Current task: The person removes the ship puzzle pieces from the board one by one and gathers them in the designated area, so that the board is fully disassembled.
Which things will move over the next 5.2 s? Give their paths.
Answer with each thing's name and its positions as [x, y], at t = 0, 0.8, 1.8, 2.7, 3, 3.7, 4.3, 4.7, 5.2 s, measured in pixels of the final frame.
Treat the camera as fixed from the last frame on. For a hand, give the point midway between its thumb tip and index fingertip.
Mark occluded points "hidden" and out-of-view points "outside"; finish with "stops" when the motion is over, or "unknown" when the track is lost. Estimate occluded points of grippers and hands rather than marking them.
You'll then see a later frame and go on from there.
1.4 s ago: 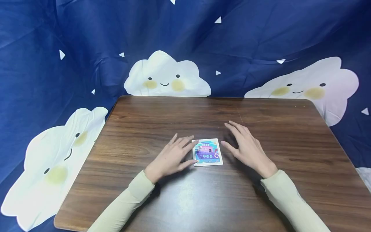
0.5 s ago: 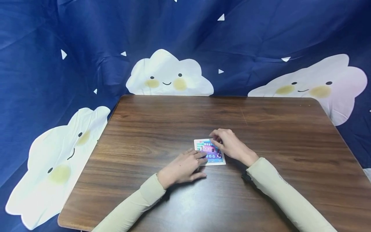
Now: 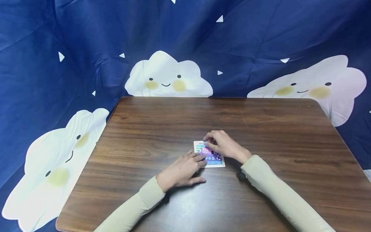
teal and white corner puzzle piece: [199, 146] [199, 145] [200, 146] [212, 131] [218, 128] [227, 130] [229, 131] stops
right hand: [209, 142] [207, 144] [207, 145] [219, 129] [224, 126] [231, 128] stops

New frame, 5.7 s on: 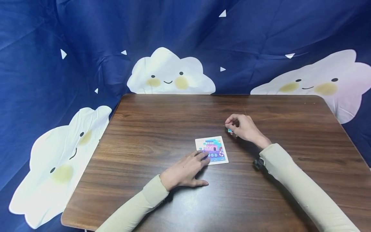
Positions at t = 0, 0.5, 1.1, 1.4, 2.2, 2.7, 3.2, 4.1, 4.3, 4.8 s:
right hand: [231, 125] [222, 127] [214, 136] [212, 138] [211, 143] stops

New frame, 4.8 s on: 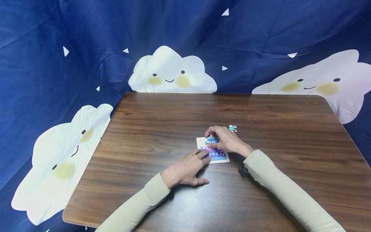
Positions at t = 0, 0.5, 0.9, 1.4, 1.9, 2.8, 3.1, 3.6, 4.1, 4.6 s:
blue puzzle piece with cabin windows: [212, 140] [212, 140] [218, 134] [232, 130] [241, 128] [245, 128] stops
right hand: [212, 142] [214, 141] [220, 134] [235, 129] [244, 128] [247, 127] [248, 127] [247, 126] [236, 129] [223, 138]

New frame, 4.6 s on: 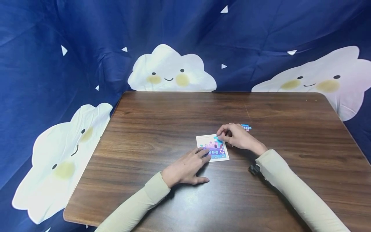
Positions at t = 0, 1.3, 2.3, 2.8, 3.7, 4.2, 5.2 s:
light blue corner puzzle piece: [219, 140] [218, 140] [219, 139] [219, 137] [222, 137] [237, 130] [253, 126]
right hand: [223, 137] [220, 143] [220, 142] [221, 138] [226, 136] [242, 128] [257, 124]

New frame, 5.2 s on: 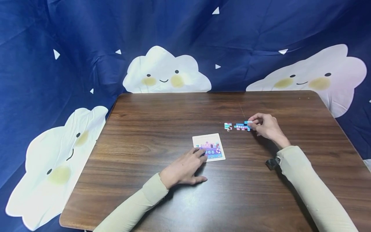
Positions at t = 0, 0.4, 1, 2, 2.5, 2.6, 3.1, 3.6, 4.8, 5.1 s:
right hand: [252, 123] [255, 123] [256, 125] [256, 123] [247, 124] [244, 125] [223, 131] [212, 138] [207, 145] [206, 146]

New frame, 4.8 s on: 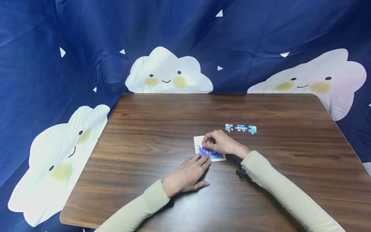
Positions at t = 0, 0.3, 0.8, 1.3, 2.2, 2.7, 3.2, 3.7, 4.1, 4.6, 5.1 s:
purple and blue edge puzzle piece: [201, 149] [201, 148] [201, 149] [201, 148] [203, 146] [215, 138] [226, 136] [229, 137] stops
right hand: [207, 145] [207, 146] [207, 145] [208, 145] [209, 146] [221, 138] [232, 136] [235, 136] [235, 138] [234, 138] [233, 135]

